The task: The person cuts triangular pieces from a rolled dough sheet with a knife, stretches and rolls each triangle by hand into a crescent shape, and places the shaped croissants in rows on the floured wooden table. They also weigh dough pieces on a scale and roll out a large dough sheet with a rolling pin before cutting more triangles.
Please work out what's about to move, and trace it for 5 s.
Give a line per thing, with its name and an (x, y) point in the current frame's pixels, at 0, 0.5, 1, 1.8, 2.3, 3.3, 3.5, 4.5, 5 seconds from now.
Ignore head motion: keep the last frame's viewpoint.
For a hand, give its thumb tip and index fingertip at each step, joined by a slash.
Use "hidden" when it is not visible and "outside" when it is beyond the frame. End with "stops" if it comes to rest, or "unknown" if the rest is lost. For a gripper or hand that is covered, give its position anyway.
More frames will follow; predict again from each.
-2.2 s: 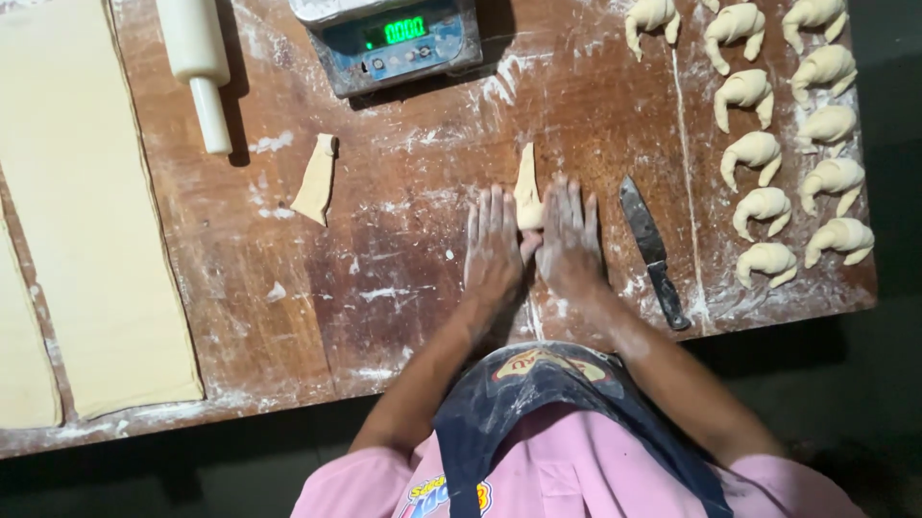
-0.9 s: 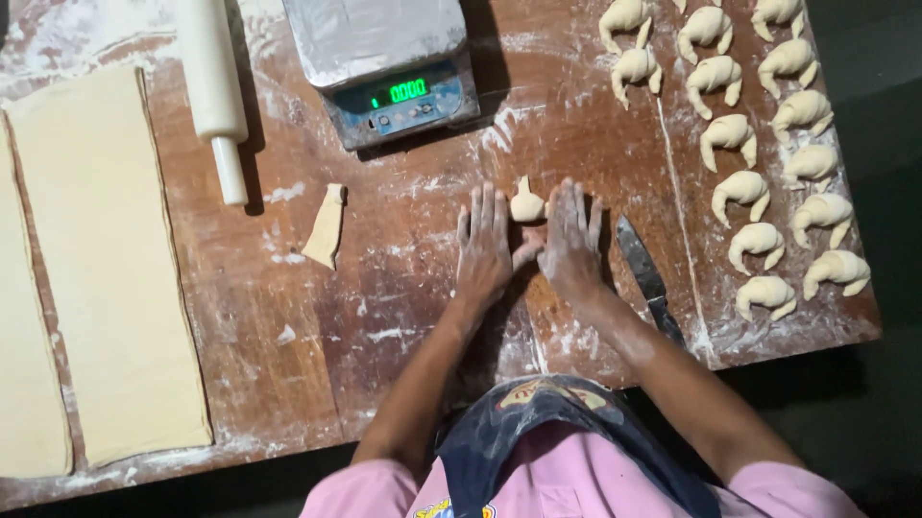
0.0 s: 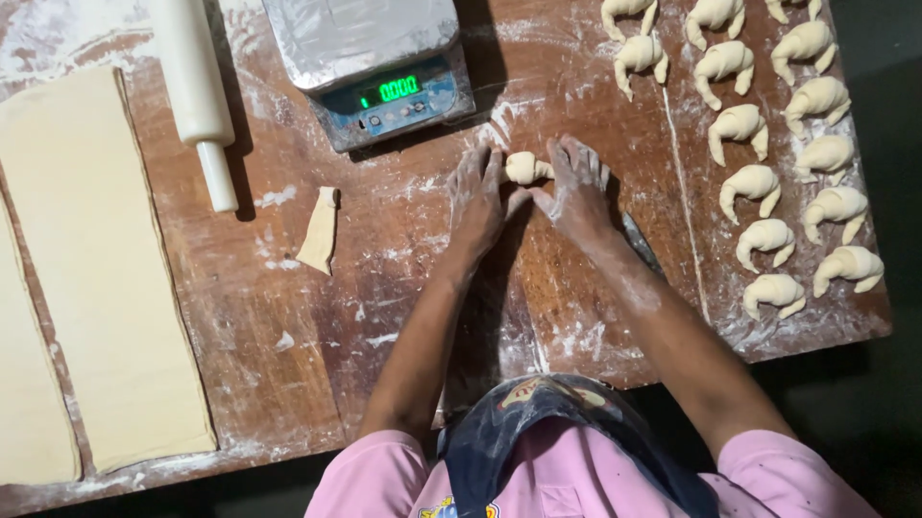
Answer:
hand-rolled dough croissant: (523, 168) (634, 130) (743, 39) (561, 121) stops
small dough scrap: (320, 232) (320, 232) (320, 232) (320, 232) (361, 92) outside stops
black-handled knife: (643, 248) (643, 248) (643, 248) (583, 251) (530, 245) (578, 202) stops
white rolling pin: (190, 69) (190, 69) (190, 69) (190, 69) (190, 69) (190, 69) outside outside outside
rectangular dough sheet: (104, 273) (104, 273) (104, 273) (104, 273) (104, 273) (104, 273) (104, 273) (126, 228) (164, 212)
left hand: (538, 200)/(491, 143) (597, 166)/(581, 155) (664, 139)/(660, 129) (339, 256)/(306, 251) (365, 106)/(331, 108) (285, 389)/(275, 397) (296, 383)/(294, 380) (296, 386)/(284, 372) unknown
right hand: (519, 200)/(561, 137) (617, 166)/(616, 139) (686, 134)/(701, 86) (598, 283)/(604, 227) (546, 280)/(567, 232) (312, 184)/(322, 131) (296, 107)/(286, 57) (179, 56)/(194, 40) (160, 45)/(174, 27)

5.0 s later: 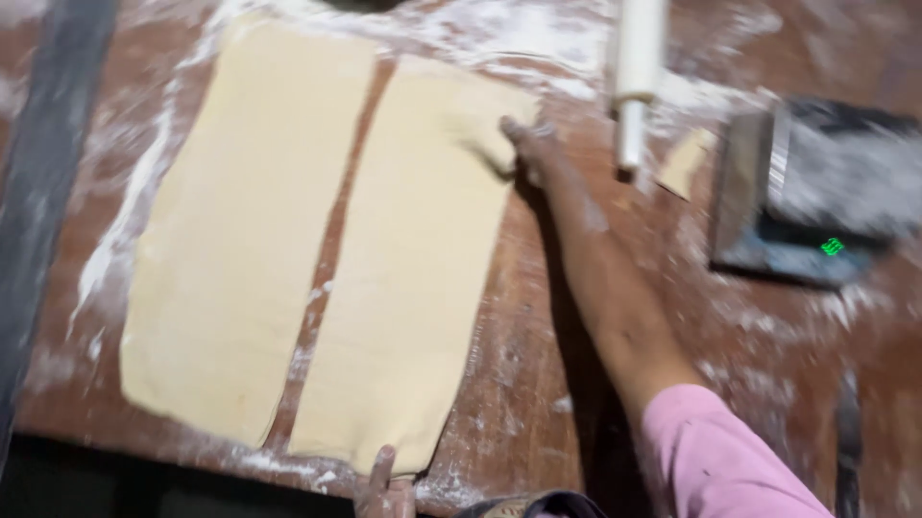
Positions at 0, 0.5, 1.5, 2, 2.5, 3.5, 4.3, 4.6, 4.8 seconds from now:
white rolling pin: (640, 50) (640, 50) (640, 50) (622, 107) (597, 199) (552, 335) outside (642, 479) (628, 408)
rectangular dough sheet: (415, 266) (593, 410) (605, 416) (595, 412) stops
right hand: (503, 124)/(513, 114) (731, 400)/(741, 389) (723, 336)/(726, 331) (596, 133)/(605, 134) (644, 337)/(653, 322) (668, 367)/(663, 331) outside/(707, 503) (724, 478)/(719, 457) (715, 426)/(716, 395)

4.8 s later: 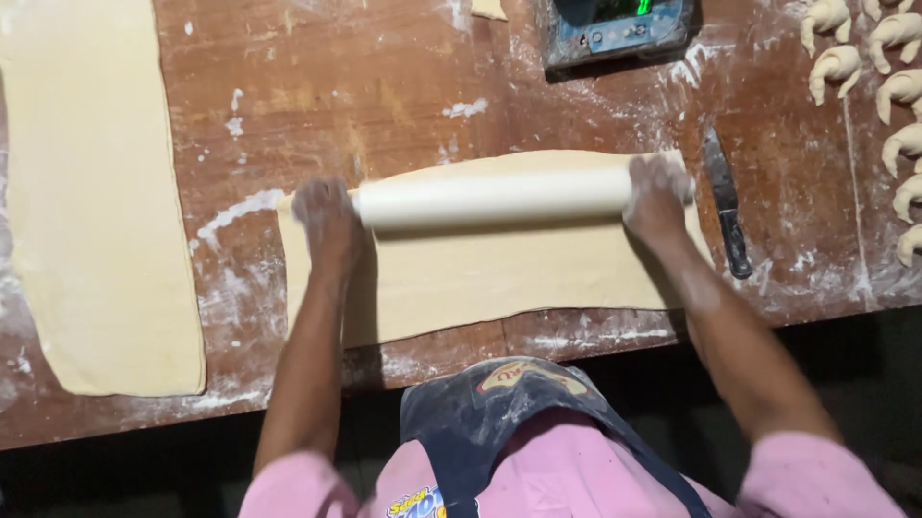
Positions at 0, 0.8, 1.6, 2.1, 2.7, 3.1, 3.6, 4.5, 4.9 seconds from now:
white rolling pin: (496, 197) (572, 325) (631, 158) (662, 306) (557, 286) (384, 250) (362, 121) (390, 314) (426, 233)
left hand: (348, 214)/(342, 189) (407, 339)/(402, 312) (463, 185)/(457, 161) (484, 314)/(484, 300) (383, 324)/(384, 314) (242, 252)/(232, 238) (244, 121)/(240, 111) (287, 323)/(277, 300) (296, 264)/(281, 238)
right hand: (638, 198)/(633, 167) (722, 324)/(712, 300) (752, 157)/(749, 138) (780, 293)/(776, 265) (693, 237)/(687, 215) (551, 226)/(544, 202) (536, 116)/(530, 90) (597, 274)/(588, 247) (591, 207)/(583, 189)

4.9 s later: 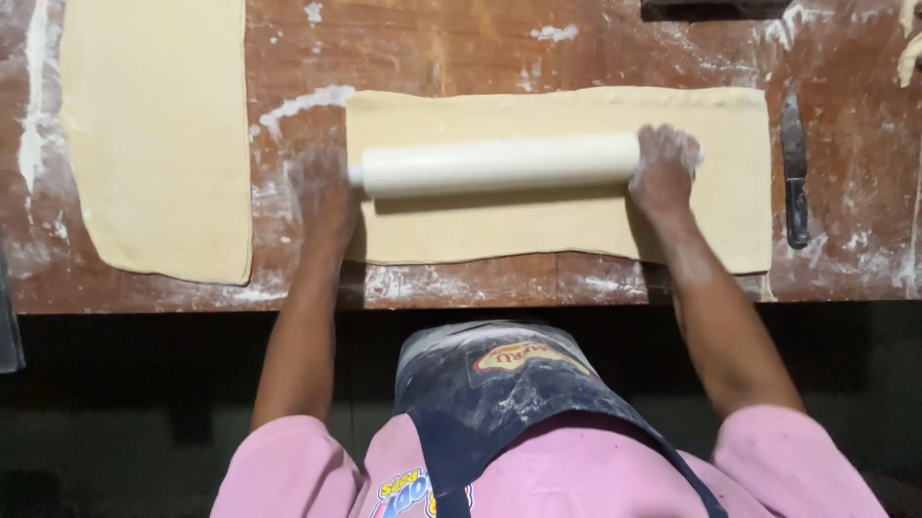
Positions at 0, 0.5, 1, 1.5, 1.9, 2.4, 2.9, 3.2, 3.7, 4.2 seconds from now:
black-handled knife: (794, 168) (794, 168) (794, 168) (807, 136) (826, 88) (461, 130) (346, 121) (356, 126) (377, 186) (411, 253)
white rolling pin: (500, 165) (496, 296) (512, 158) outside outside outside stops
left hand: (344, 197)/(333, 168) (331, 312)/(335, 290) (409, 315)/(400, 292) (311, 110)/(292, 94) outside (255, 111)/(255, 94) (365, 141)/(350, 98) (376, 143)/(360, 99) (370, 140)/(351, 93) (380, 219)/(371, 140)
right hand: (645, 167)/(640, 149) (633, 278)/(627, 259) (783, 88)/(815, 70) (796, 173)/(813, 168) (801, 146)/(796, 159) (487, 173)/(484, 157) (379, 160)/(388, 142) (382, 161)/(392, 153) (388, 219)/(406, 204) (411, 296)/(429, 288)

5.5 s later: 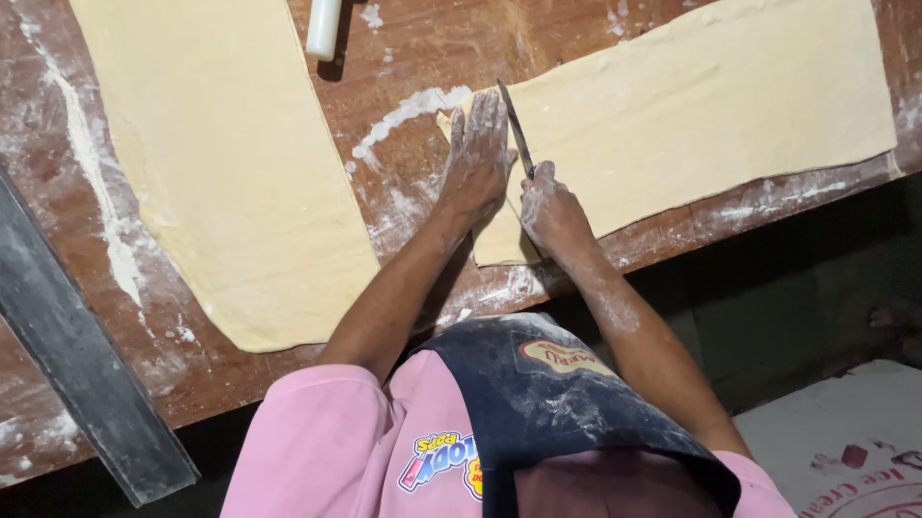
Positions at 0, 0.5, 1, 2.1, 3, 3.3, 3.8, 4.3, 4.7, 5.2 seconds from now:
black-handled knife: (523, 151) (557, 269) (611, 297) (565, 181) (618, 180) (580, 147) (580, 192) (602, 268) (656, 274) (619, 148)
left hand: (514, 155)/(500, 107) (513, 151)/(498, 100) (518, 151)/(504, 109) (542, 168)/(520, 122) (558, 170)/(544, 122) (558, 166)/(546, 118) (563, 162)/(545, 110) (563, 159)/(546, 105) (578, 180)/(561, 125) (603, 180)/(586, 126)
right hand: (526, 184)/(539, 184) (564, 309)/(577, 304) (600, 337)/(606, 333) (581, 214)/(593, 218) (626, 230)/(627, 224) (587, 181)/(596, 188) (587, 229)/(595, 234) (609, 310)/(621, 314) (658, 311)/(661, 314) (638, 176)/(642, 180)

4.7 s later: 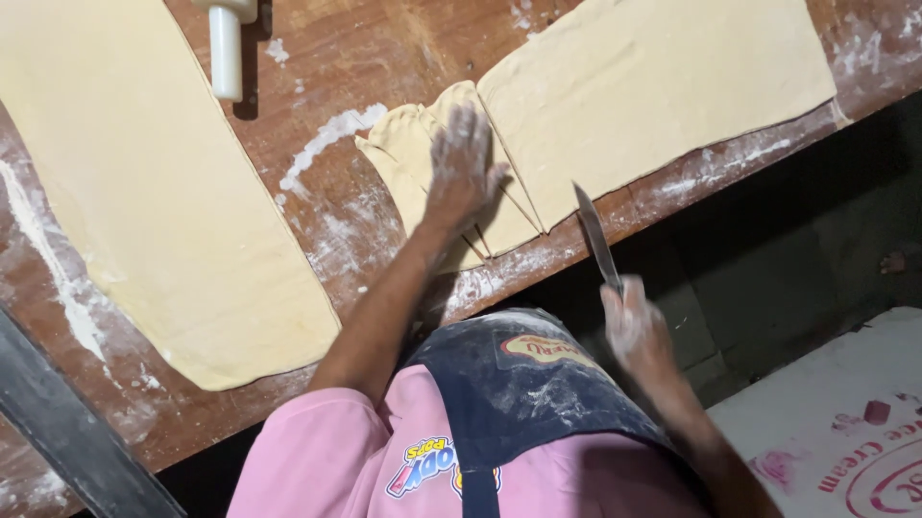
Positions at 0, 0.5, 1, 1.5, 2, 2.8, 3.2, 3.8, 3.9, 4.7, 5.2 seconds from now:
black-handled knife: (602, 252) (548, 126) (574, 151) (680, 270) (577, 123) (586, 203) (598, 234) (601, 168) (585, 146) (626, 182) (667, 239)
left hand: (509, 164)/(480, 112) (541, 160)/(513, 108) (551, 143)/(517, 98) (552, 136)/(517, 89) (553, 141)/(529, 94) (549, 133)/(525, 81) (541, 132)/(516, 81) (557, 172)/(536, 129) (561, 173)/(539, 130) (580, 140)/(553, 100) (636, 195)/(606, 119)
right hand: (605, 290)/(612, 292) (569, 152)/(581, 154) (596, 184)/(609, 185) (697, 299)/(712, 306) (589, 169)/(596, 173) (600, 241)/(611, 235) (610, 274)/(623, 273) (623, 213)/(634, 214) (609, 184)/(622, 186) (650, 220)/(662, 219) (673, 258)/(688, 251)

